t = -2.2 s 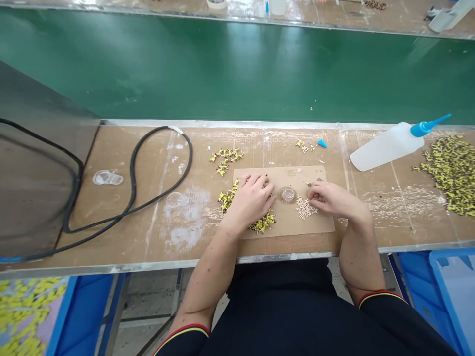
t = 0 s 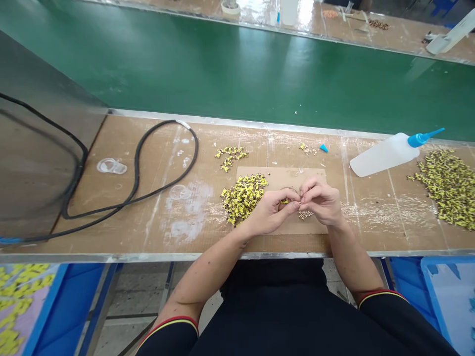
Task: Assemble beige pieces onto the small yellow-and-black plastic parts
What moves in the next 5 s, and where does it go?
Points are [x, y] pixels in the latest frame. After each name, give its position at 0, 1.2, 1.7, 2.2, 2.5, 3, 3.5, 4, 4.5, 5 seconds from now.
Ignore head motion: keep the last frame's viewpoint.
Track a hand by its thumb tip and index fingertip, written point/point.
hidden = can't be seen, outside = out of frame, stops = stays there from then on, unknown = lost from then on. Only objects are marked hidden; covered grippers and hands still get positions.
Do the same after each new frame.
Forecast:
small yellow-and-black plastic part: [284, 202] [274, 176] [275, 178] [275, 179] [283, 185] [294, 192] stops
tiny beige piece: [300, 203] [295, 192] [295, 193] [300, 190] [302, 190] [297, 191] [296, 191] hidden hidden hidden
left hand: [302, 205]/[301, 209] [274, 178]/[269, 178] [276, 180]/[273, 177] [279, 181]/[276, 177] [287, 188]/[285, 186] [294, 193]/[298, 193] [294, 195]/[298, 194] [292, 194]/[298, 192] stops
right hand: [297, 208]/[300, 206] [298, 192]/[296, 196] [298, 192]/[296, 196] [300, 191]/[301, 194] [302, 190]/[303, 193] [297, 195]/[298, 196] [296, 194]/[296, 196] [295, 193]/[295, 196] stops

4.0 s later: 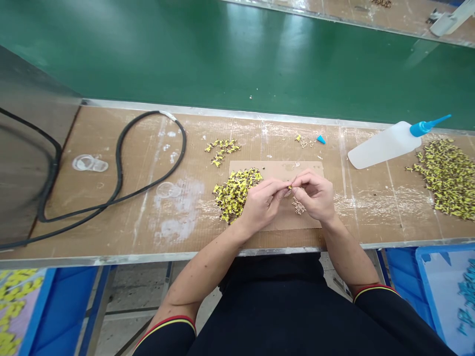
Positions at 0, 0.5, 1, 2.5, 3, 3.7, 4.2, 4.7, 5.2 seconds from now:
small yellow-and-black plastic part: [289, 187] [288, 187] [287, 188] [289, 190] [238, 156] hidden hidden hidden hidden
left hand: [287, 190]/[294, 187] [285, 189]/[291, 188] [284, 190]/[292, 186] [287, 192]/[290, 189] [233, 161]/[235, 157] [234, 161]/[237, 163] [257, 179]/[262, 177] [259, 177]/[264, 174] [248, 166]/[246, 163]
right hand: [290, 189]/[291, 191] [289, 189]/[290, 192] [288, 190]/[290, 192] [292, 194]/[291, 202] [313, 177]/[316, 171] [309, 194]/[308, 200] [313, 187]/[309, 191] [310, 185]/[309, 188] [308, 184]/[303, 188]

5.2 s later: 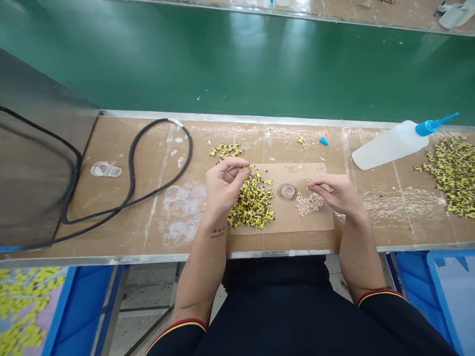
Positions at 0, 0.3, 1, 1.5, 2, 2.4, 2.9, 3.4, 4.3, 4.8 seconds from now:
small yellow-and-black plastic part: [252, 168] [261, 173] [261, 173] [263, 173] [267, 178] [286, 187] [290, 191] [289, 190] stops
tiny beige piece: [307, 186] [304, 187] [294, 187] [295, 188] [294, 188] [297, 186] [293, 188] hidden hidden hidden
left hand: [250, 169]/[248, 166] [265, 177]/[256, 171] [262, 173]/[260, 166] [266, 173]/[266, 168] [271, 178]/[271, 171] [288, 190]/[286, 187] [293, 193]/[289, 186] [289, 193]/[289, 188] [286, 194]/[288, 188] [286, 191]/[279, 181]
right hand: [310, 186]/[306, 190] [306, 186]/[306, 191] [298, 188]/[296, 192] [297, 188]/[297, 192] [298, 187]/[298, 192] [300, 188]/[299, 192] [295, 190]/[294, 195] [293, 190]/[293, 195] stops

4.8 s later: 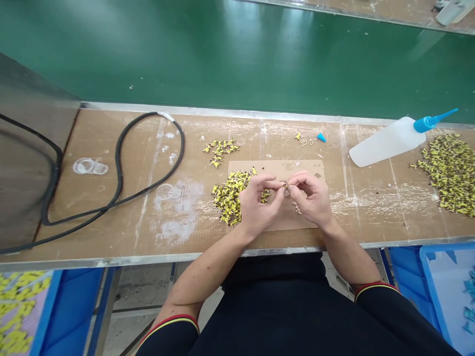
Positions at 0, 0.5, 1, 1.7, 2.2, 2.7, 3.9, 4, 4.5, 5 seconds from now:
small yellow-and-black plastic part: [286, 185] [287, 188] [287, 190] [286, 189] [265, 172] [207, 149] hidden hidden hidden hidden
left hand: [284, 188]/[276, 179] [286, 191]/[276, 181] [285, 194]/[279, 184] [283, 191]/[286, 183] [260, 172]/[262, 172] [208, 154]/[209, 148] [260, 174]/[259, 174] [259, 174]/[259, 178] [253, 167]/[254, 169] [240, 162]/[247, 163]
right hand: [289, 187]/[288, 190] [288, 190]/[289, 194] [287, 193]/[292, 198] [286, 196]/[286, 193] [291, 190]/[291, 182] [315, 174]/[313, 176] [311, 193]/[312, 196] [312, 192]/[312, 196] [312, 178]/[309, 178] [313, 184]/[311, 185]

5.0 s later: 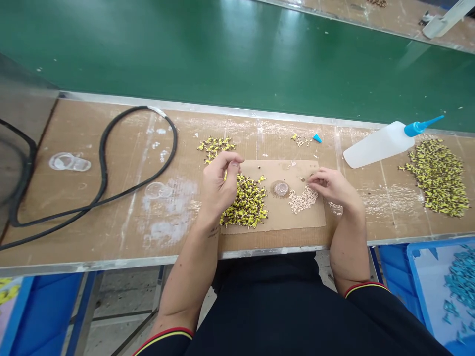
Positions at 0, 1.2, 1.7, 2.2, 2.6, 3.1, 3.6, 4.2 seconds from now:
tiny beige piece: hidden hidden hidden hidden hidden [291, 198] [289, 187] [288, 187]
left hand: [236, 162]/[243, 163] [287, 200]/[286, 198] [290, 203]/[287, 207] [292, 218]/[292, 217] [287, 210]/[289, 215] [284, 201]/[284, 195] [250, 177]/[240, 172] [256, 172]/[251, 167]
right hand: [308, 185]/[306, 186] [292, 199]/[290, 185] [287, 203]/[288, 198] [286, 219]/[287, 216] [287, 211]/[286, 214] [293, 199]/[293, 203] [293, 188]/[291, 194] [291, 188]/[292, 193]

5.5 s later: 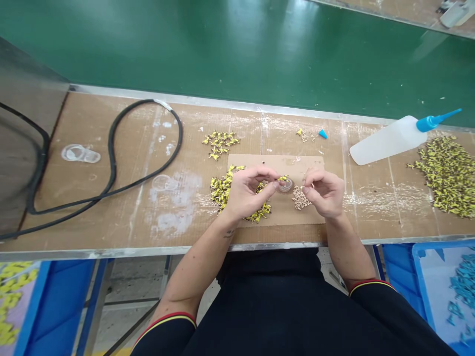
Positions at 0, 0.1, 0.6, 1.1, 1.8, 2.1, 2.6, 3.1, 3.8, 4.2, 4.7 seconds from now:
small yellow-and-black plastic part: [283, 179] [284, 179] [292, 185] [294, 186] [292, 185] [293, 187] [292, 188] [292, 185] [286, 180] [209, 137] hidden
left hand: [283, 184]/[280, 180] [284, 183]/[282, 180] [289, 187]/[291, 188] [288, 188]/[296, 189] [291, 189]/[292, 185] [289, 190]/[294, 192] [293, 195]/[292, 205] [288, 191]/[277, 185] [276, 177]/[276, 179] [203, 137]/[206, 138] [213, 153]/[219, 154]
right hand: [301, 188]/[303, 191] [303, 188]/[305, 191] [300, 190]/[300, 192] [296, 188]/[297, 191] [295, 188]/[296, 191] [295, 191]/[298, 193] [294, 191]/[298, 194] [293, 189]/[297, 184] [293, 188]/[299, 181] [299, 185]/[301, 187] [321, 169]/[320, 174]

